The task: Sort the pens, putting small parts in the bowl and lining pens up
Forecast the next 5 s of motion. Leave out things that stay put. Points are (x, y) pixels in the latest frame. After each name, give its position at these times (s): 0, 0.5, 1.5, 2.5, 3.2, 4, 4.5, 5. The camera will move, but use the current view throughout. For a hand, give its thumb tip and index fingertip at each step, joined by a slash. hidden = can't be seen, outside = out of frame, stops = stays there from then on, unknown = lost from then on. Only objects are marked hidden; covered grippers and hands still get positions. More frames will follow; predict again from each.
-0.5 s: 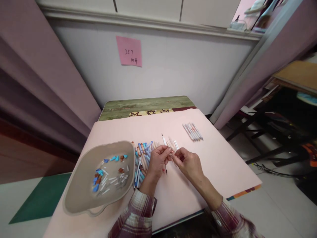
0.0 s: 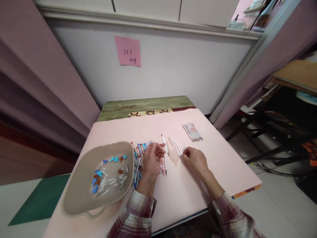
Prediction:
white pen refill: (178, 149) (177, 148) (165, 147) (166, 148) (155, 142) (160, 144) stops
translucent cream pen barrel: (173, 155) (173, 155) hidden hidden (172, 152) (173, 153) (179, 151) (180, 151)
left hand: (156, 143)/(159, 146) (159, 143)/(160, 144) (162, 144)/(162, 146) (163, 146)/(165, 146) (150, 144)/(152, 141) (155, 143)/(157, 143) (155, 142)/(158, 144) (159, 143)/(160, 144)
right hand: (186, 155)/(185, 156) (186, 152)/(186, 154) (176, 155)/(176, 157) (174, 152)/(174, 149) (175, 159)/(180, 159) (178, 156)/(179, 156) (182, 155)/(182, 155) (181, 155)/(180, 153)

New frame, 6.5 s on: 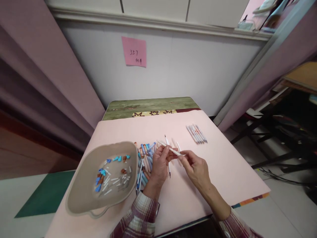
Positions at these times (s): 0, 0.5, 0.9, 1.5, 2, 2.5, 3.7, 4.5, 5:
translucent cream pen barrel: (175, 151) (174, 152) (174, 152) (177, 153) (190, 133) (188, 134) stops
left hand: (170, 147)/(171, 149) (170, 147)/(171, 149) (171, 147)/(171, 150) (175, 148)/(174, 150) (160, 144)/(161, 145) (153, 144)/(155, 146) (152, 144)/(154, 146) (162, 144)/(161, 144) (160, 143)/(160, 144)
right hand: (180, 157)/(181, 159) (181, 157)/(183, 163) (180, 158)/(183, 163) (183, 161)/(183, 162) (195, 139)/(195, 139) (178, 149)/(178, 152) (165, 147)/(167, 146) (174, 139)/(175, 142) (169, 139)/(171, 136)

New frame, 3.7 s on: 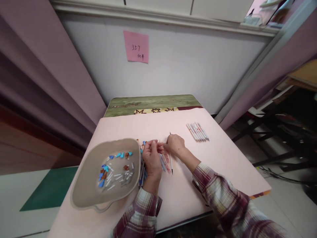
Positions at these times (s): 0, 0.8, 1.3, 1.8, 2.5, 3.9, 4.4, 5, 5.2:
white pen refill: (171, 139) (173, 143) (172, 140) (182, 140) (177, 143) (164, 142) (166, 144) (169, 145) (169, 145)
translucent pale pen barrel: (177, 151) (177, 151) (177, 151) (177, 151) hidden (182, 147) (182, 150) (179, 150) (179, 150)
left hand: (155, 141)/(157, 143) (164, 141)/(164, 141) (163, 140)/(163, 141) (164, 141)/(163, 142) (168, 143)/(168, 144) (158, 141)/(159, 141) (162, 141)/(163, 142) (167, 143)/(167, 144) (168, 143)/(168, 144)
right hand: (167, 144)/(168, 143) (176, 137)/(177, 139) (171, 136)/(173, 134) (191, 137)/(191, 138) (185, 144)/(186, 144) (188, 153)/(185, 150) (186, 154)/(184, 152) (184, 154)/(182, 150) (184, 153)/(185, 151)

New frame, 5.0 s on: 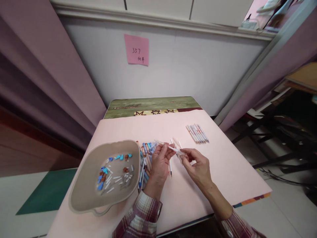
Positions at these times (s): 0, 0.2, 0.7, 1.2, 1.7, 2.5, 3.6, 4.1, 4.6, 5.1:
white pen refill: (170, 167) (170, 167) (170, 167) (170, 167) (170, 167) (170, 167) (170, 167) (170, 167) (169, 159) (175, 158)
translucent pale pen barrel: (179, 152) (179, 152) (176, 151) (175, 152) (176, 152) (175, 152) (188, 133) stops
left hand: (167, 145)/(167, 146) (168, 145)/(168, 146) (170, 146)/(170, 147) (170, 145)/(170, 147) (171, 146)/(170, 147) (172, 146)/(171, 148) (157, 143)/(157, 143) (153, 144)/(152, 140) (153, 144)/(153, 141) (164, 144)/(162, 143)
right hand: (184, 156)/(182, 152) (184, 155)/(185, 153) (184, 155)/(183, 157) (182, 155)/(183, 161) (178, 157)/(181, 156) (179, 157)/(180, 159) (193, 140)/(196, 141) (173, 153)/(173, 156) (170, 156)/(170, 155) (175, 150)/(176, 153)

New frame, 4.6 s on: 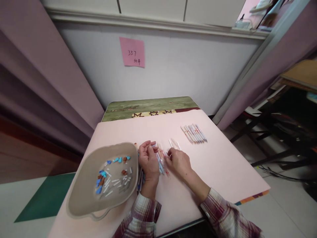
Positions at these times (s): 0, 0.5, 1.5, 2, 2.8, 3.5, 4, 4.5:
white pen refill: (179, 146) (179, 146) (181, 148) (179, 147) (180, 147) (169, 150) (163, 147) (163, 145)
white pen refill: (166, 161) (172, 159) (175, 160) stops
left hand: (150, 145)/(150, 143) (161, 145)/(160, 145) (159, 145)/(159, 143) (160, 146)/(159, 144) (159, 144)/(161, 146) (169, 146)/(169, 149) (156, 145)/(157, 145) (155, 144)/(157, 144)
right hand: (168, 157)/(169, 156) (173, 151)/(174, 154) (188, 154)/(185, 155) (185, 151)/(185, 154) (185, 154)/(184, 155) (179, 154)/(178, 155) (182, 143)/(182, 145) (182, 147)/(182, 148)

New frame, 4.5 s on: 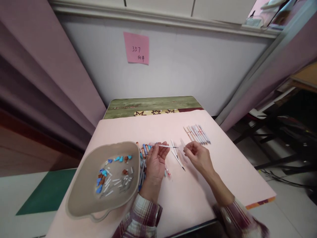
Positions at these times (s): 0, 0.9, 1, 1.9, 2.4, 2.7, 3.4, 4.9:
translucent pink pen barrel: (184, 147) (186, 156) (184, 156) (176, 154) (176, 155) (176, 155) (178, 156) (179, 158)
left hand: (158, 144)/(159, 144) (160, 145)/(161, 145) (161, 145)/(162, 146) (166, 146)/(166, 147) (166, 146)/(166, 148) (168, 146)/(168, 148) (168, 147)/(168, 150) (174, 148)/(174, 151)
right hand: (186, 148)/(185, 149) (191, 157)/(187, 157) (190, 157)/(186, 156) (183, 158)/(185, 156) (183, 159)/(184, 159) (184, 159)/(186, 158) (186, 159)/(183, 158) (183, 160)/(185, 164)

